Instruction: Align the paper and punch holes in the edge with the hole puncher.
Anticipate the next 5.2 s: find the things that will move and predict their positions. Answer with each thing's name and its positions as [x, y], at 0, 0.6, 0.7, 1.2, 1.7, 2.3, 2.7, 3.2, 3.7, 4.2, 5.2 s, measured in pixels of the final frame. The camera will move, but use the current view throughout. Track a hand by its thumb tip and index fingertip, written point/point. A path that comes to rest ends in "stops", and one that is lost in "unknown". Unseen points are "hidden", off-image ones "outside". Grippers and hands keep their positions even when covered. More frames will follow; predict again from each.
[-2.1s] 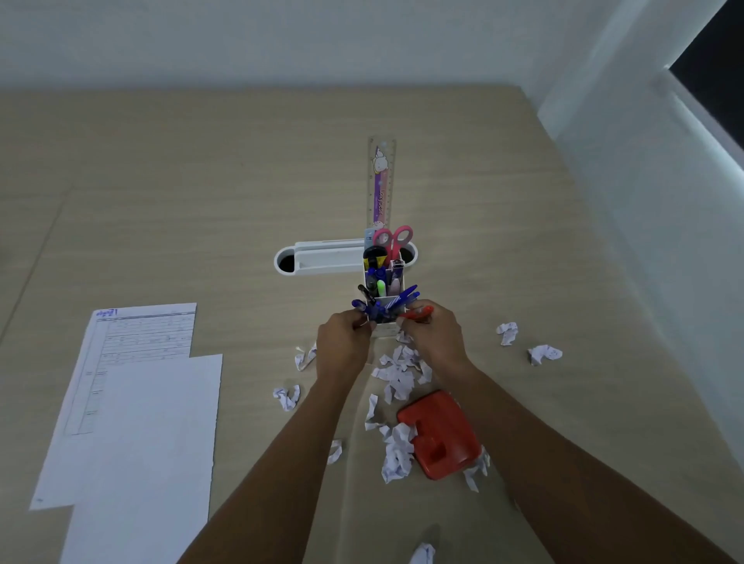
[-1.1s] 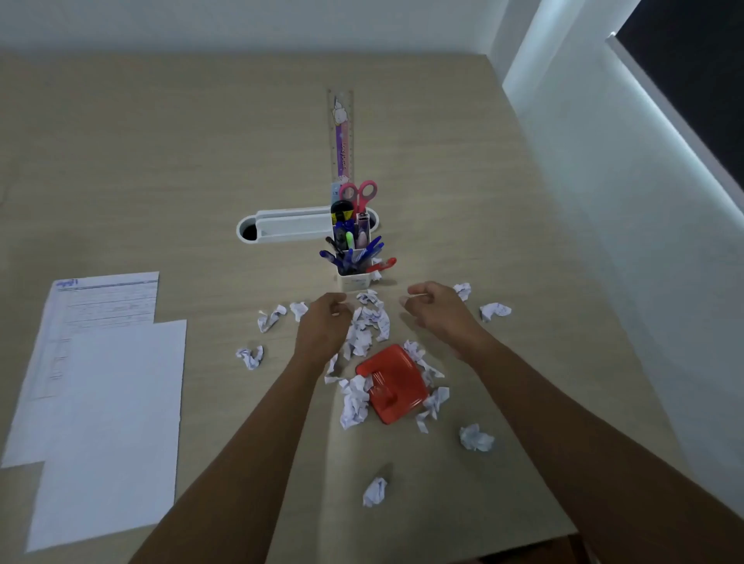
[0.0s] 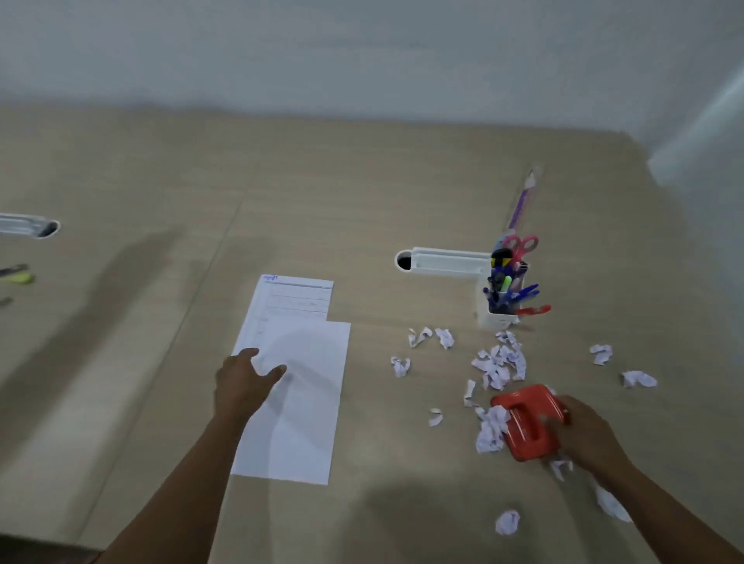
stack of white paper sheets: [291, 381] [298, 372] [305, 384] [337, 333] [335, 376] [340, 364] [327, 403] [328, 403] [328, 405] [331, 408] [321, 433]
left hand: [287, 368]/[255, 356] [260, 369]/[254, 362] [263, 375]/[264, 360] [278, 368]/[278, 362] [282, 376]/[287, 353] [276, 377]/[291, 380] [268, 379]/[271, 399] [267, 377]/[274, 398] [268, 382]/[281, 394] [270, 387]/[280, 392] [280, 417]/[289, 418]
right hand: [539, 414]/[542, 410] [515, 392]/[527, 374] [441, 384]/[452, 366] [361, 350]/[355, 337] [359, 369]/[366, 347] [379, 374]/[375, 382] [372, 388]/[370, 399] [371, 385]/[369, 386] [376, 383]/[376, 379] [380, 384]/[376, 386] [416, 350]/[406, 335]

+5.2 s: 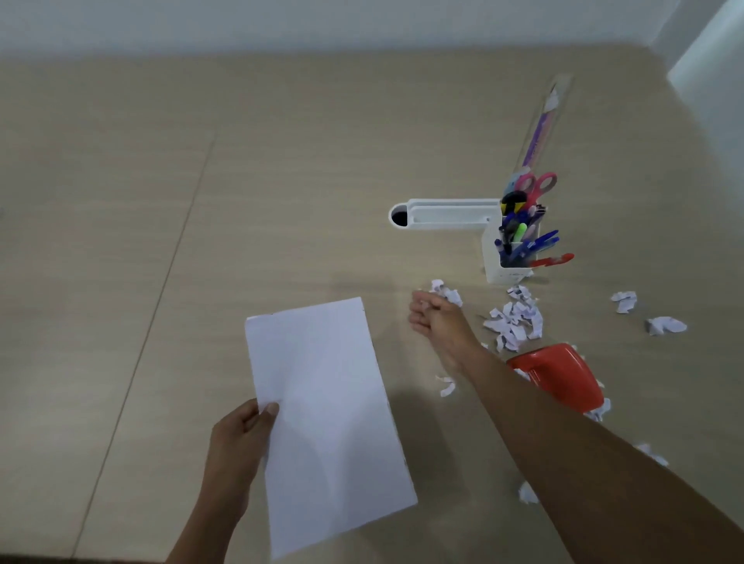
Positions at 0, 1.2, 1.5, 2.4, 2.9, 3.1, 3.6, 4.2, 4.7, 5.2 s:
red hole puncher: [560, 376] [554, 377] [511, 363] [415, 404] [417, 403] [412, 404] [411, 403] [413, 402] [417, 397] [412, 345]
stack of white paper sheets: [325, 415] [347, 412] [339, 405] [330, 408] [352, 414] [353, 413] [354, 409] [354, 407] [318, 410] [307, 409]
left hand: [276, 408]/[287, 408] [301, 396]/[311, 394] [289, 395]/[298, 406] [284, 391]/[292, 391] [308, 393]/[317, 395] [309, 394]/[318, 397] [312, 390]/[321, 395] [310, 386]/[320, 392] [274, 392]/[284, 392] [264, 400]/[271, 401]
right hand: [422, 316]/[409, 301] [558, 366]/[556, 361] [543, 345]/[526, 341] [430, 386]/[418, 387] [425, 385]/[427, 378] [413, 361]/[422, 343] [417, 358]/[421, 350] [412, 360]/[418, 355] [427, 377]/[429, 374] [455, 274]/[454, 277]

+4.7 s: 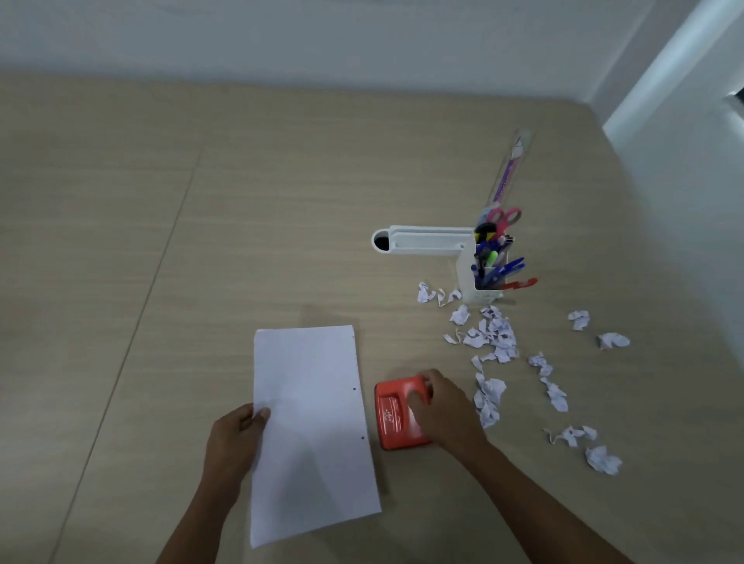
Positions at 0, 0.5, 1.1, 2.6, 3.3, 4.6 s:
red hole puncher: [403, 412] [397, 362] [397, 362] [439, 269] stops
stack of white paper sheets: [310, 428] [298, 428] [304, 421] [305, 411] [351, 407] [361, 421]
bunch of crumpled white paper scraps: [493, 334] [493, 334] [553, 369] [548, 382] stops
left hand: [265, 412]/[276, 411] [256, 420]/[263, 420] [264, 418]/[268, 414] [264, 417]/[270, 412] [303, 391]/[314, 400] [306, 395]/[316, 398]
right hand: [414, 392]/[415, 389] [437, 296]/[435, 298] [492, 377]/[484, 360] [445, 250]/[457, 260] [406, 384]/[405, 395] [425, 395]/[429, 422]

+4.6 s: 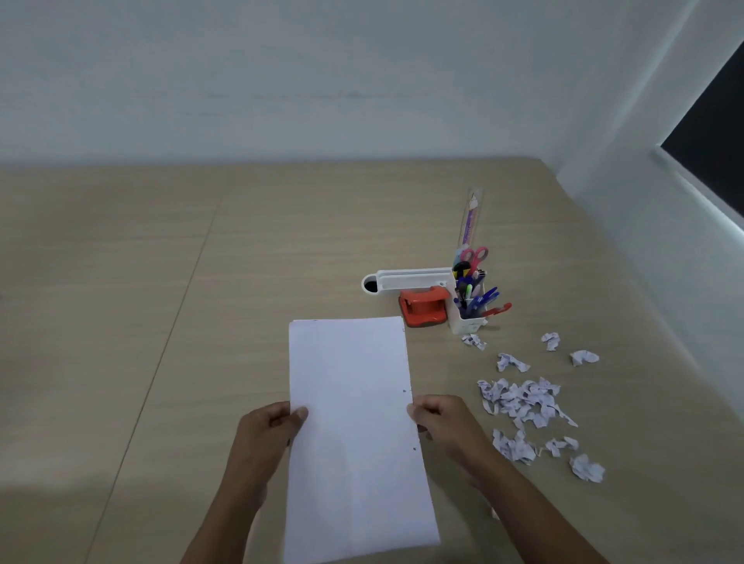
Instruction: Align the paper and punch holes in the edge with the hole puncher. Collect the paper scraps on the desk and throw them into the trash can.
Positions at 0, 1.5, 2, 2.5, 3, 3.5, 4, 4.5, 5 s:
stack of white paper sheets: [355, 433] [363, 361] stops
bunch of crumpled white paper scraps: [522, 401] [522, 401] [522, 401] [522, 401] [522, 401] [522, 401] [522, 416] [537, 426] [544, 444]
left hand: [306, 410]/[315, 413] [328, 349]/[313, 341] [327, 344]/[311, 336] [371, 357]/[361, 349] [498, 415]/[480, 395] [546, 501]/[534, 453] [514, 451]/[511, 437] [505, 437]/[495, 443] [508, 444]/[514, 424]
right hand: [409, 406]/[414, 429] [401, 350]/[401, 350] [398, 346]/[396, 347] [457, 368]/[462, 362] [587, 427]/[601, 404] [549, 482]/[564, 423] [533, 443]/[525, 412] [550, 440]/[550, 426] [552, 445]/[548, 413]

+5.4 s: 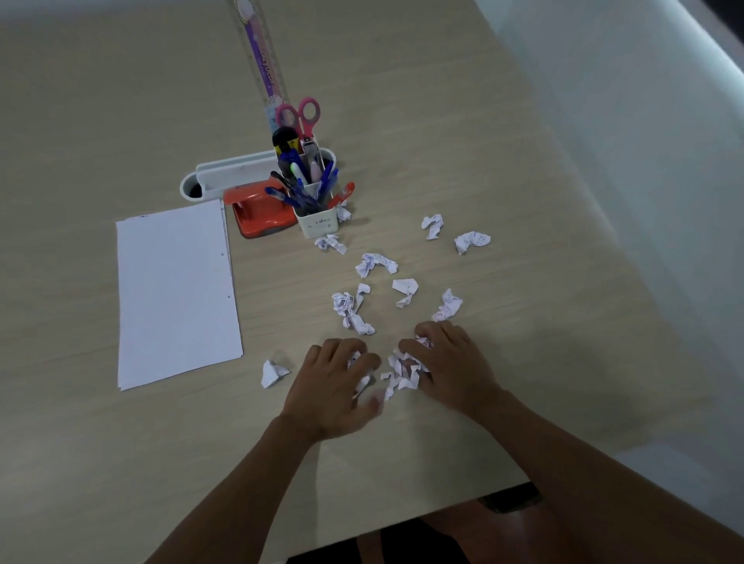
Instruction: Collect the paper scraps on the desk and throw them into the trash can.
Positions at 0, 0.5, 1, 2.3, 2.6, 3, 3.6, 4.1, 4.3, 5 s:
bunch of crumpled white paper scraps: [400, 371] [397, 357] [437, 329] [515, 468] [501, 461] [503, 457] [503, 457] [503, 457] [503, 457] hidden
left hand: [376, 388]/[372, 368] [370, 355]/[358, 365] [345, 326]/[349, 335] [549, 460]/[544, 480] [544, 447]/[534, 458] [550, 444]/[541, 453] [572, 480]/[572, 485] [651, 497]/[643, 501] [560, 430]/[558, 431] [296, 388]/[277, 350]
right hand: [421, 366]/[408, 348] [413, 349]/[421, 356] [454, 339]/[452, 327] [549, 481]/[535, 487] [554, 469]/[538, 470] [560, 475]/[543, 471] [606, 497]/[593, 511] [667, 506]/[655, 509] [628, 445]/[631, 434] [433, 341]/[467, 300]

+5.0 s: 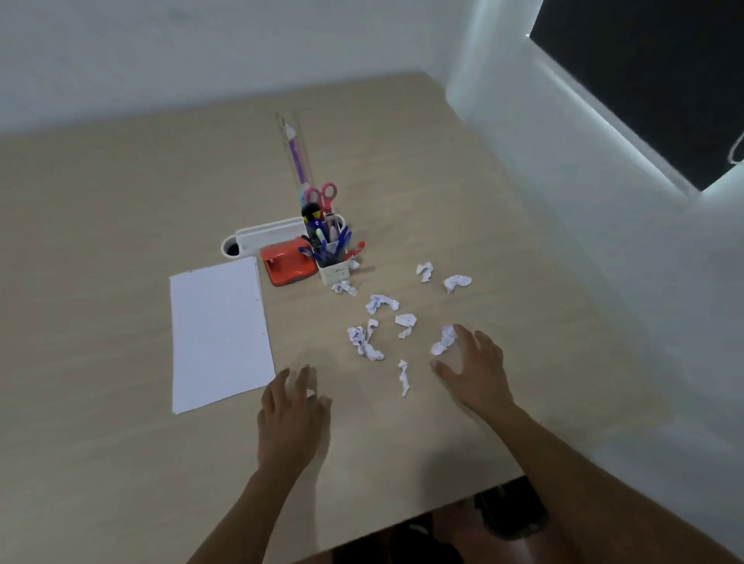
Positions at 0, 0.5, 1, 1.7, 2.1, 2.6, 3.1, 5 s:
bunch of crumpled white paper scraps: [385, 323] [385, 323] [397, 298] [383, 316] [366, 302] [346, 284] [377, 307] [534, 495]
left hand: [323, 404]/[306, 374] [390, 341]/[363, 306] [410, 325]/[405, 292] [384, 315]/[377, 314] [334, 307]/[331, 310] [346, 291]/[334, 280] [352, 316]/[346, 315] [554, 474]/[546, 483]
right hand: [432, 360]/[456, 327] [404, 341]/[430, 295] [407, 314]/[411, 276] [423, 312]/[422, 313] [390, 270]/[410, 288] [347, 276]/[342, 254] [386, 282]/[413, 296] [549, 493]/[538, 497]

